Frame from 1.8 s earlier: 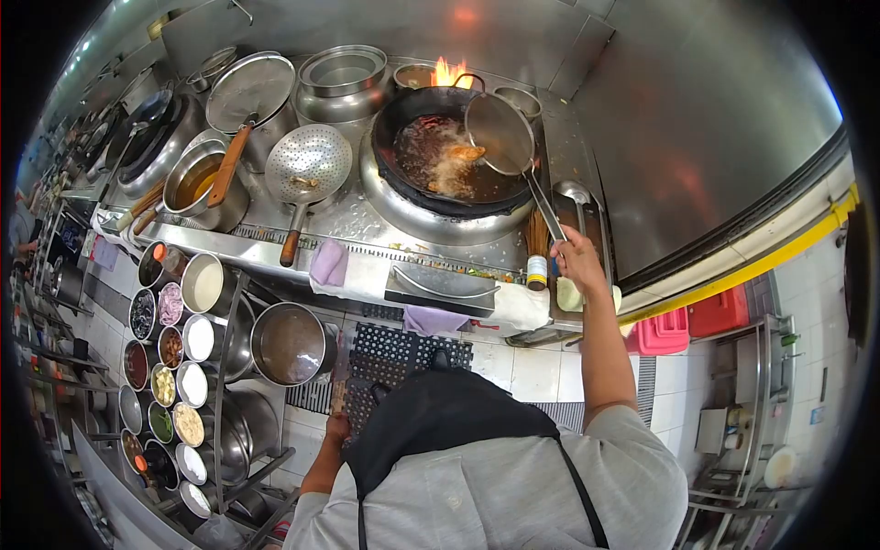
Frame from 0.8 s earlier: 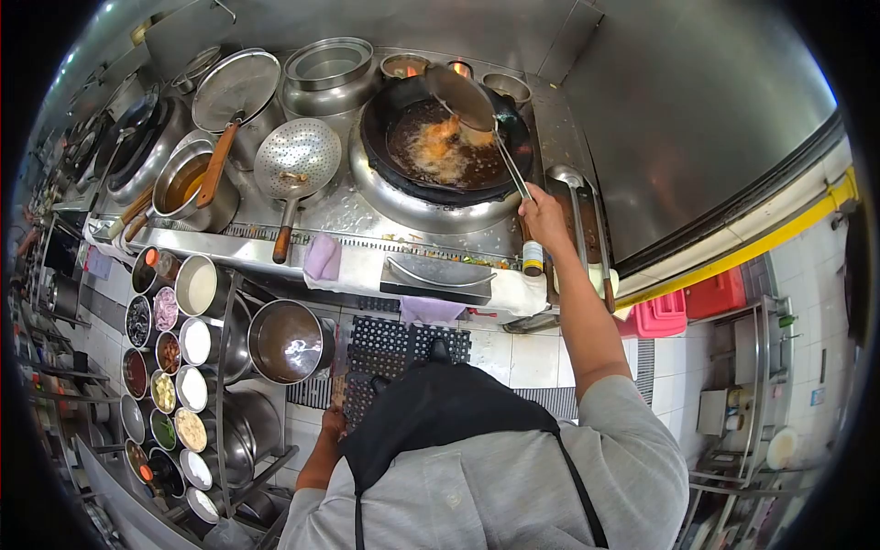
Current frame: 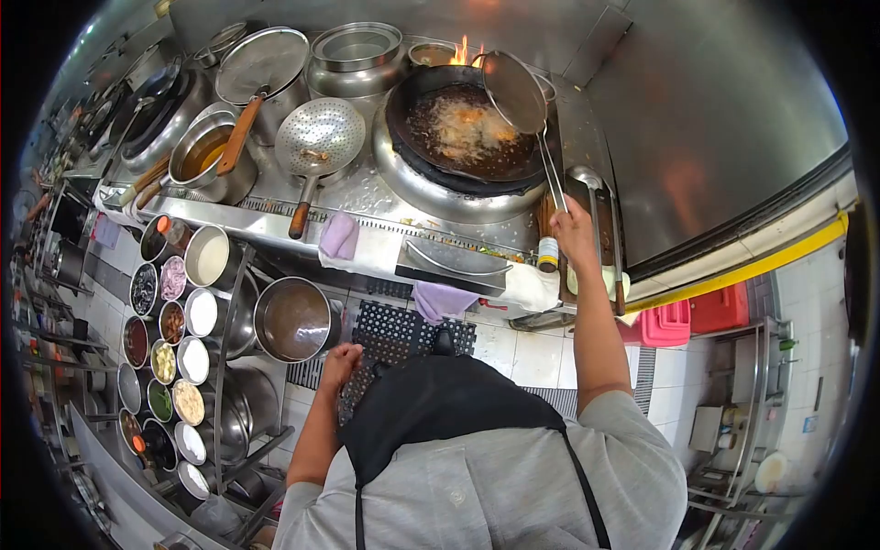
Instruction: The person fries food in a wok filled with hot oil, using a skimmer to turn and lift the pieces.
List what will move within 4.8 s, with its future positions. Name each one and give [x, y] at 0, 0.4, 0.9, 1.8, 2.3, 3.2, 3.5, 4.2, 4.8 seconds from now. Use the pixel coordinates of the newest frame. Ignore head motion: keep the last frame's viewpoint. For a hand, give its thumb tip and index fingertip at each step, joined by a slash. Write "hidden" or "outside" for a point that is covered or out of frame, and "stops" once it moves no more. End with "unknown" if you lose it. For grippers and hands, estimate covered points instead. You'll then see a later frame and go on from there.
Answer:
wire mesh skimmer with metal handle: [517, 99] [519, 135] [497, 115] [488, 123] [476, 139] [487, 146] [497, 138] [496, 114] [498, 129]
left hand: [358, 346]/[358, 359] [356, 375]/[358, 385] [336, 405]/[338, 408] [341, 407]/[342, 412] outside/[451, 542] [476, 456]/[474, 453] [370, 391]/[366, 387] [377, 436]/[378, 437] [361, 399]/[364, 401]
right hand: [561, 214]/[553, 200] [561, 245]/[554, 233] [514, 203]/[519, 187] [518, 197]/[519, 193] [529, 207]/[527, 204] [545, 211]/[544, 212] [547, 207]/[546, 204] [548, 198]/[538, 192] [548, 216]/[542, 212]

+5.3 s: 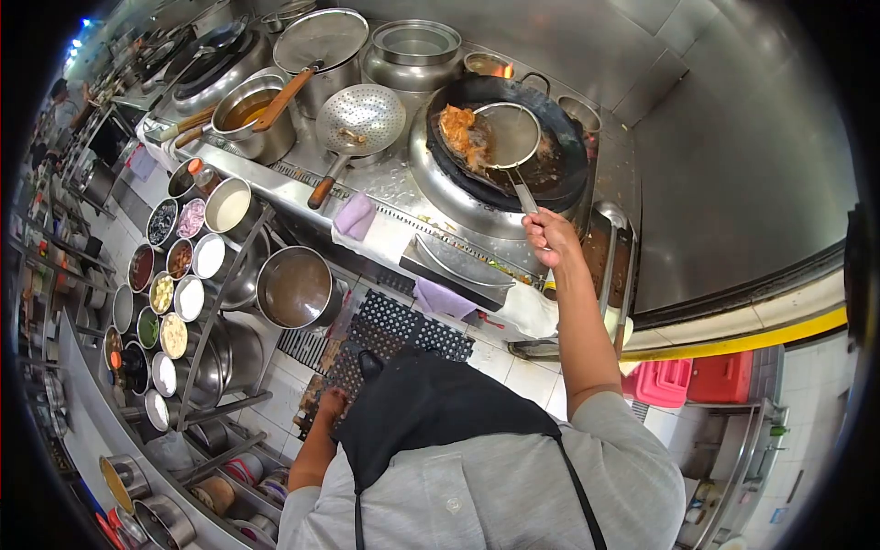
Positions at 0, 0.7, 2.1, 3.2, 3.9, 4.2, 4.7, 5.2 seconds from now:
wire mesh skimmer with metal handle: [506, 140] [508, 139] [500, 104] [550, 111] [494, 77] [476, 94] [509, 122] [575, 133]
large golden fried food piece: [458, 132] [461, 133] [476, 132] stops
small golden fried food piece: hidden hidden hidden [503, 114] [479, 107] [493, 110] [512, 114] [507, 118]
left hand: [343, 393]/[345, 394] [302, 255]/[310, 256] [309, 186]/[314, 191] [319, 352]/[320, 355] [314, 357]/[315, 362] [318, 351]/[319, 356] [319, 349]/[320, 351] [325, 345]/[325, 347]
right hand: [533, 215]/[534, 215] [532, 224]/[531, 226] [521, 219]/[516, 212] [554, 197]/[553, 193] [526, 183]/[521, 181] [523, 193]/[525, 182] [562, 225]/[561, 208] [595, 246]/[593, 233]

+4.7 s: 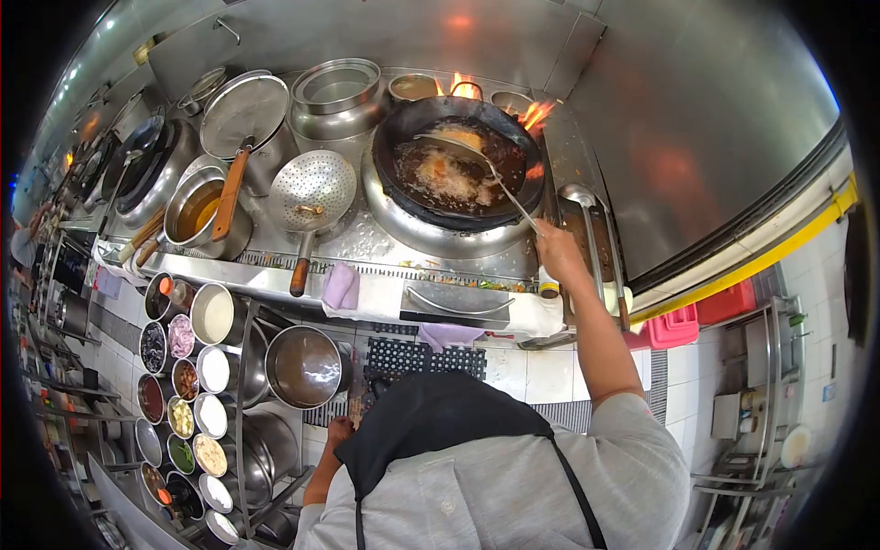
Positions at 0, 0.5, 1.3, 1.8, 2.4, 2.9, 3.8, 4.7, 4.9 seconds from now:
wire mesh skimmer with metal handle: [462, 151] [528, 141] [501, 165] [471, 158] [506, 154] [492, 136] [495, 123] [464, 174] [456, 164]
large golden fried food piece: [440, 172] [440, 172] [440, 172] [440, 172] [440, 172] [440, 172] [440, 172] [412, 186] [409, 182]
left hand: [350, 418]/[352, 420] [355, 413]/[356, 414] [355, 423]/[356, 432] [360, 420]/[362, 419] [357, 421]/[359, 423] [359, 415]/[361, 418] [380, 457]/[380, 459] [341, 426]/[342, 431] [320, 367]/[325, 373]
right hand: [543, 236]/[537, 219] [579, 244]/[573, 231] [574, 259]/[566, 248] [530, 253]/[520, 243] [570, 260]/[563, 248] [558, 238]/[550, 226] [557, 207]/[552, 194] [499, 267]/[495, 259] [491, 257]/[488, 248]

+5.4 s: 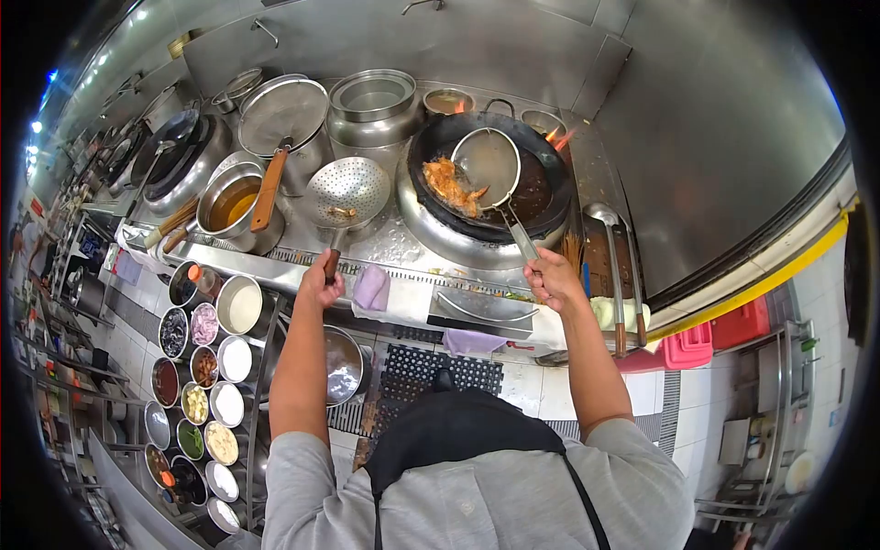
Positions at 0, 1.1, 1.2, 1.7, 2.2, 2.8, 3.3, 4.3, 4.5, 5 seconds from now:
wire mesh skimmer with metal handle: [488, 173] [496, 172] [489, 167] [467, 144] [452, 178] [451, 192] [523, 170] [541, 172] [524, 156] [506, 151]
large golden fried food piece: [444, 181] [448, 186] [447, 185] [433, 185] [425, 194] [445, 204] [476, 200] stops
left hand: [331, 252]/[337, 264] [326, 256]/[328, 264] [316, 264]/[318, 268] [324, 417]/[319, 415] [337, 438]/[332, 434] [346, 452]/[341, 445] [358, 458]/[356, 455] [374, 461]/[371, 456] [375, 462]/[375, 460] [374, 455]/[371, 452]
right hand: [531, 263]/[529, 261] [533, 261]/[527, 255] [529, 250]/[524, 246] [536, 250]/[527, 243] [541, 292]/[531, 277] [529, 296]/[527, 283] [579, 269]/[573, 259] [553, 227]/[553, 225] [553, 223]/[550, 218] [540, 237]/[541, 219]

